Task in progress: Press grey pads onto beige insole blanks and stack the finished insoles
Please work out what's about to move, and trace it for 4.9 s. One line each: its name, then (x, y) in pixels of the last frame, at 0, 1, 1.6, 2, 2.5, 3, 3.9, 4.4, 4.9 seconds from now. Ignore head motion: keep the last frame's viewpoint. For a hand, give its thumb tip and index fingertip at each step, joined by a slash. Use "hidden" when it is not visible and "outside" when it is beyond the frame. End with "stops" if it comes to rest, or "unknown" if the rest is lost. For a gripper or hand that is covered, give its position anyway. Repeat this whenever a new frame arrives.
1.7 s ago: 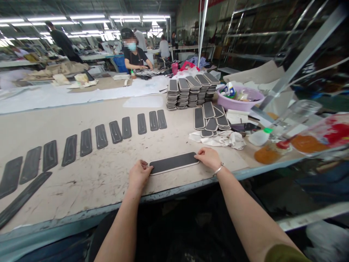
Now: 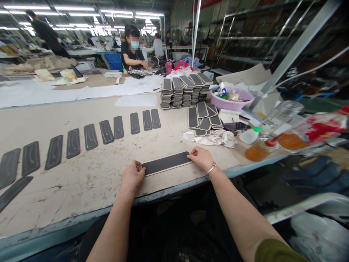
left hand: (144, 168)/(141, 168) (142, 168)/(141, 165) (167, 177)/(162, 161) (159, 173)/(151, 160) unknown
right hand: (189, 156)/(193, 155) (188, 156)/(192, 155) (189, 156)/(192, 156) (188, 156)/(192, 156) (189, 153)/(190, 148) (173, 170)/(173, 157) (175, 167)/(179, 152) (175, 167)/(179, 152) unknown

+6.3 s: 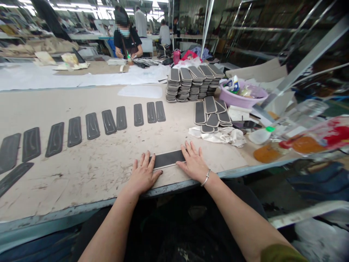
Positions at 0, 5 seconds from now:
grey pad: (168, 158) (205, 116)
right hand: (177, 163)/(181, 147) outside/(287, 257)

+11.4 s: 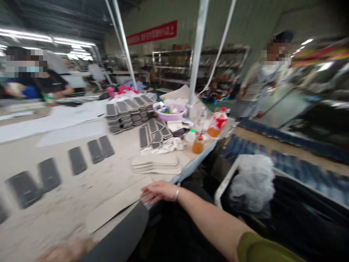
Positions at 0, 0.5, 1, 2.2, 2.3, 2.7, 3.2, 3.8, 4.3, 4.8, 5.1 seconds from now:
grey pad: hidden (136, 221) (115, 213) (120, 204) (120, 204) (119, 204) (120, 204) (121, 203) (120, 203) (121, 201) (116, 202)

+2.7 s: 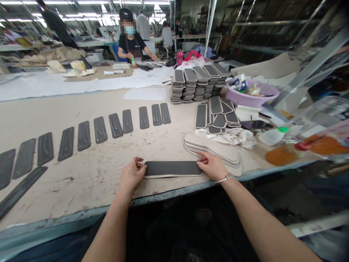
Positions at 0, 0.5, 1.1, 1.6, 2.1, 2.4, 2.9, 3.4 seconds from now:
left hand: (145, 165)/(142, 161) (146, 166)/(143, 164) (145, 166)/(142, 164) (151, 173)/(152, 172) (153, 173)/(153, 172) (153, 173)/(153, 173) (152, 171)/(153, 173) (156, 168)/(153, 159)
right hand: (200, 163)/(197, 154) (201, 163)/(198, 153) (200, 163)/(198, 153) (200, 163)/(200, 150) (202, 159)/(203, 149) (173, 180)/(174, 160) (178, 186)/(181, 163) (187, 182)/(192, 161)

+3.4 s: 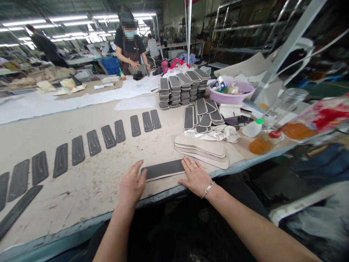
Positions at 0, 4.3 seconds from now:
grey pad: (164, 169) (201, 118)
left hand: (147, 171)/(145, 163) (150, 187)/(148, 177)
right hand: (179, 181)/(183, 161) (215, 146)/(213, 147)

